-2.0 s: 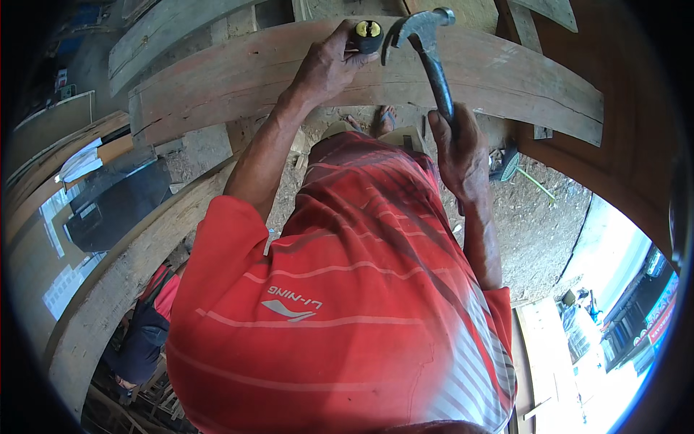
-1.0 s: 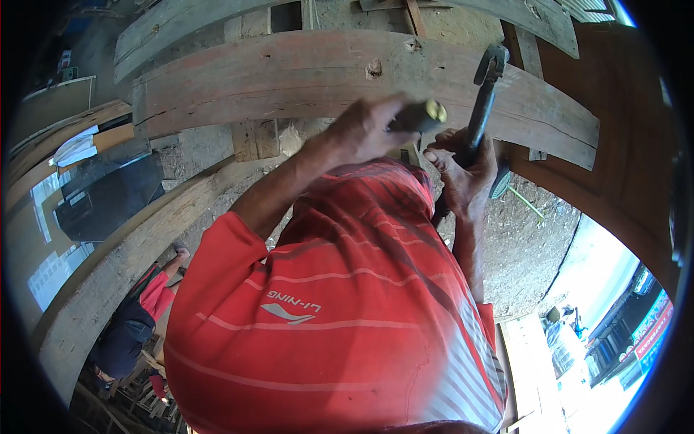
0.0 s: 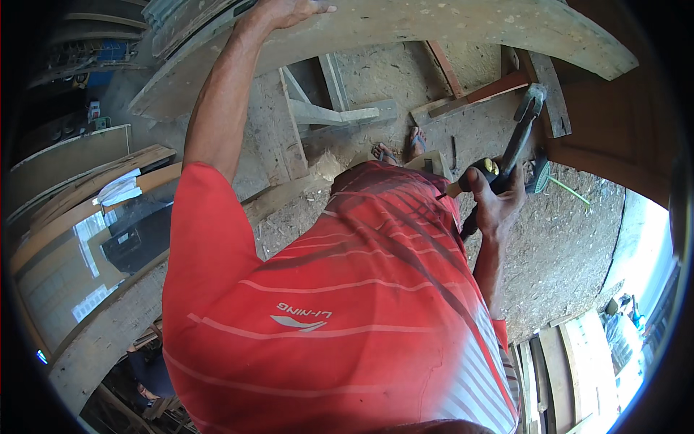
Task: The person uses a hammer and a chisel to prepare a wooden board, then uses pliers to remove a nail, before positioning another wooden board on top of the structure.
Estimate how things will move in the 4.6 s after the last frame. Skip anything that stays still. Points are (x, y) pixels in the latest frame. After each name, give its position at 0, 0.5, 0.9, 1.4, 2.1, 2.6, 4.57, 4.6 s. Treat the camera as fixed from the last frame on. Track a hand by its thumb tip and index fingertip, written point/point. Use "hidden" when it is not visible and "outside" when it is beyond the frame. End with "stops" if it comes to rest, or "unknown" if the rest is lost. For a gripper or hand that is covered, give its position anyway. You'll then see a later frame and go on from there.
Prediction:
claw hammer: (516, 143) (516, 154) (512, 154) (507, 144) (503, 107) (460, 82) (614, 129) (649, 176)
black and yellow screwdriver: (475, 177) (478, 186) (475, 185) (473, 176) (473, 141) (421, 122) (394, 78) (396, 77)
wide wooden board with nail holes: (380, 20) (384, 8) (388, 10) (384, 15) (388, 112) (377, 96) stops
left hand: (330, 12)/outside (339, 3)/outside (358, 10)/outside (346, 11)/outside (375, 69)/(355, 67) (425, 147)/(421, 119) (405, 94)/(396, 77) (406, 93)/(397, 78)
right hand: (470, 171)/(492, 163) (474, 177)/(493, 176) (472, 177)/(492, 174) (467, 168)/(487, 166) (468, 131)/(489, 127) (432, 128)/(453, 115) (574, 157)/(545, 130) (655, 203)/(606, 136)

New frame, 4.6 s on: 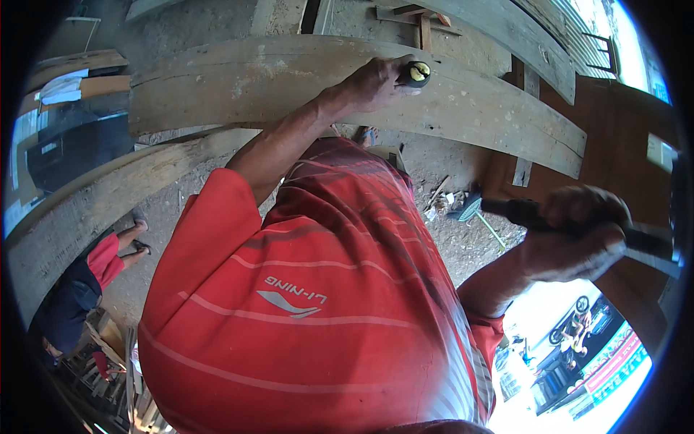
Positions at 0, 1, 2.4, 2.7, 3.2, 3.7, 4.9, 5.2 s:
claw hammer: (618, 232) (543, 147) (492, 105) (491, 103) (487, 96) (484, 114) (492, 234) (492, 234)
black and yellow screwdriver: (413, 74) (418, 83) (461, 101) (404, 75) (395, 33) (456, 127) (477, 225) (478, 223)
wide wooden board with nail holes: (363, 76) (363, 76) (363, 76) (363, 76) (363, 76) (363, 76) (372, 135) (372, 134)
left hand: (414, 91)/(413, 75) (408, 96)/(411, 66) (470, 103)/(448, 103) (407, 48)/(404, 73) outside/(391, 13) (424, 75)/(416, 27) (349, 140)/(355, 131) (354, 144)/(361, 123)
right hand: (620, 247)/(597, 201) (520, 162)/(511, 160) (474, 107)/(470, 119) (471, 108)/(470, 122) (455, 117)/(463, 110) (451, 137)/(463, 139) (478, 223)/(476, 227) (477, 222)/(476, 227)

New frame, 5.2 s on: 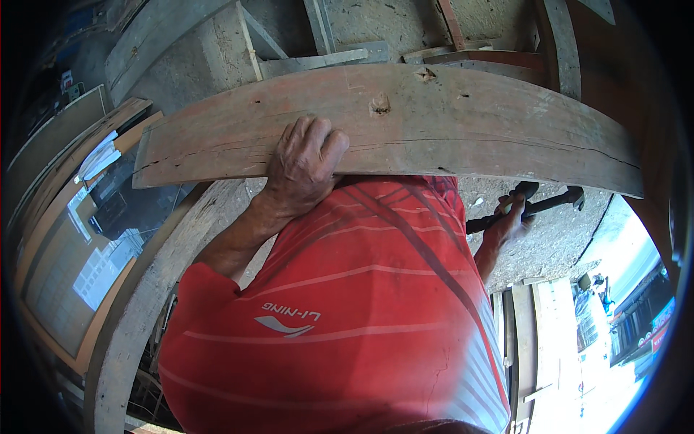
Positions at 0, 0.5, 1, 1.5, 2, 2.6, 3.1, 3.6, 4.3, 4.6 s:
claw hammer: (539, 206) (551, 198) (543, 187) (527, 140) (452, 109) (499, 119) (487, 98) (487, 98) (445, 118) (619, 321)
black and yellow screwdriver: (523, 193) (535, 183) (528, 167) (492, 131) (397, 108) (350, 40) (351, 43) (354, 48) (385, 57) (402, 55)
wide wooden board with nail holes: (380, 119) (379, 110) (382, 24) (382, 55) (374, 56) stops
left hand: (341, 159)/(336, 141) (336, 149)/(328, 124) outside (374, 25)/(348, 6) (399, 119)/(404, 95) (366, 55)/(354, 22) (373, 57)/(368, 37) (370, 64)/(374, 44) (396, 76)/(402, 51) (405, 72)/(408, 51)
right hand: (520, 194)/(522, 197) (532, 184)/(533, 187) (521, 176)/(524, 179) (482, 148)/(496, 146) (423, 144)/(434, 132) (485, 126)/(475, 127) (478, 115)/(472, 124) (479, 116)/(474, 126) (450, 154)/(463, 141) (577, 321)/(584, 230)

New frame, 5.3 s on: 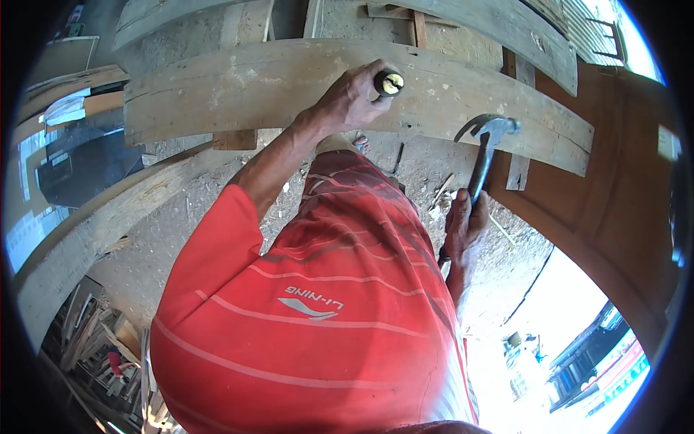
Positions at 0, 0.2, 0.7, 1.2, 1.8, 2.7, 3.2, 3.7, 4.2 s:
claw hammer: (480, 168) (462, 172) (458, 170) (461, 167) (496, 199) (436, 238) (450, 204) (447, 204) (461, 216)
black and yellow screwdriver: (387, 84) (389, 82) (351, 66) (333, 24) (336, 82) (320, 192) (332, 170) (331, 167) (324, 129)
wide wooden board with nail holes: (363, 81) (363, 81) (363, 81) (374, 90) (373, 103) (352, 153) (360, 135) (361, 128) (367, 119)
left hand: (390, 98)/(394, 83) (392, 96)/(396, 85) (372, 79)/(370, 64) (356, 41)/(331, 25) (341, 98)/(346, 65) (317, 186)/(321, 174) (323, 167)/(332, 158) (327, 160)/(332, 150) (340, 149)/(328, 118)
right hand: (462, 190)/(461, 201) (450, 189)/(449, 198) (452, 182)/(451, 194) (450, 178)/(449, 186) (498, 195)/(479, 191) (489, 214)/(483, 199) (491, 187)/(482, 173) (484, 188)/(472, 179) (477, 209)/(467, 203)

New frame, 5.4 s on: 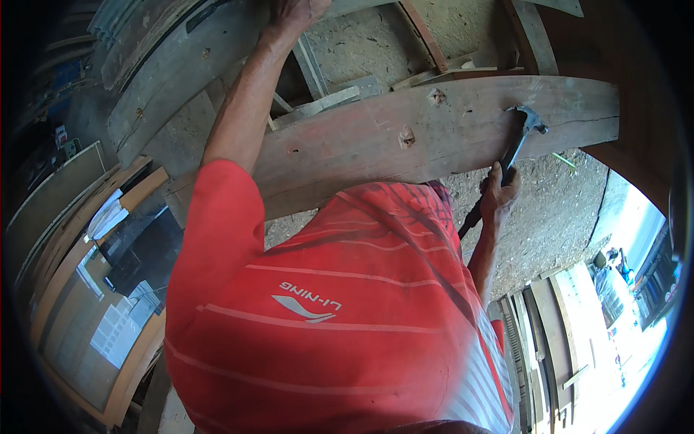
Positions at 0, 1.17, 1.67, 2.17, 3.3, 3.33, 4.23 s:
claw hammer: (510, 157) (509, 149) (512, 143) (504, 142) (487, 212) (503, 221) (515, 334)
wood chisel with dark handle: hidden (316, 104) (341, 142) (338, 171) (347, 144) (340, 144) (357, 131)
left hand: outside (303, 72)/(300, 39) (344, 125)/(335, 114) (358, 156)/(343, 146) (386, 160)/(377, 142) (383, 158)/(374, 142) (390, 152)/(378, 128)
right hand: (497, 163)/(497, 170) (494, 157)/(493, 165) (495, 155)/(495, 160) (493, 166)/(496, 165) (475, 255)/(495, 240) (479, 262)/(501, 241) (477, 326)/(497, 290)

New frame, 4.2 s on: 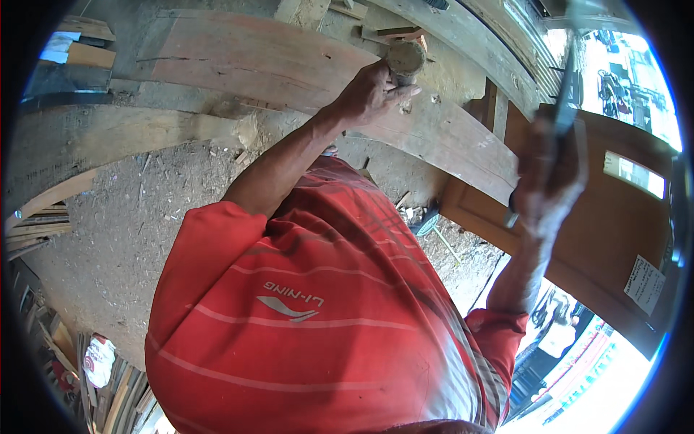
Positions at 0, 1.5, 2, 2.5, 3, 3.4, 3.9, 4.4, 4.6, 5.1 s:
claw hammer: (564, 103) (441, 58) (441, 62) (448, 84) (506, 135) (514, 176) (501, 192) (496, 169) (493, 155) (507, 83)
wood chisel with dark handle: (404, 65) (399, 66) (396, 70) (377, 79) (407, 77) (448, 58) (480, 101) (400, 65) (407, 69) (428, 61)
left hand: (415, 92)/(410, 77) (412, 96)/(409, 80) (409, 97)/(407, 80) (394, 85)/(391, 85) (405, 70)/(404, 63) (460, 77)/(452, 58) (487, 117)/(484, 109) (415, 55)/(405, 54) (421, 61)/(413, 56) (446, 74)/(428, 67)
right hand: (539, 125)/(534, 123) (468, 98)/(480, 100) (463, 103)/(479, 104) (459, 117)/(473, 118) (499, 148)/(498, 161) (506, 181)/(499, 192) (495, 193)/(487, 203) (491, 175)/(485, 187) (489, 161)/(486, 173) (514, 93)/(512, 90)

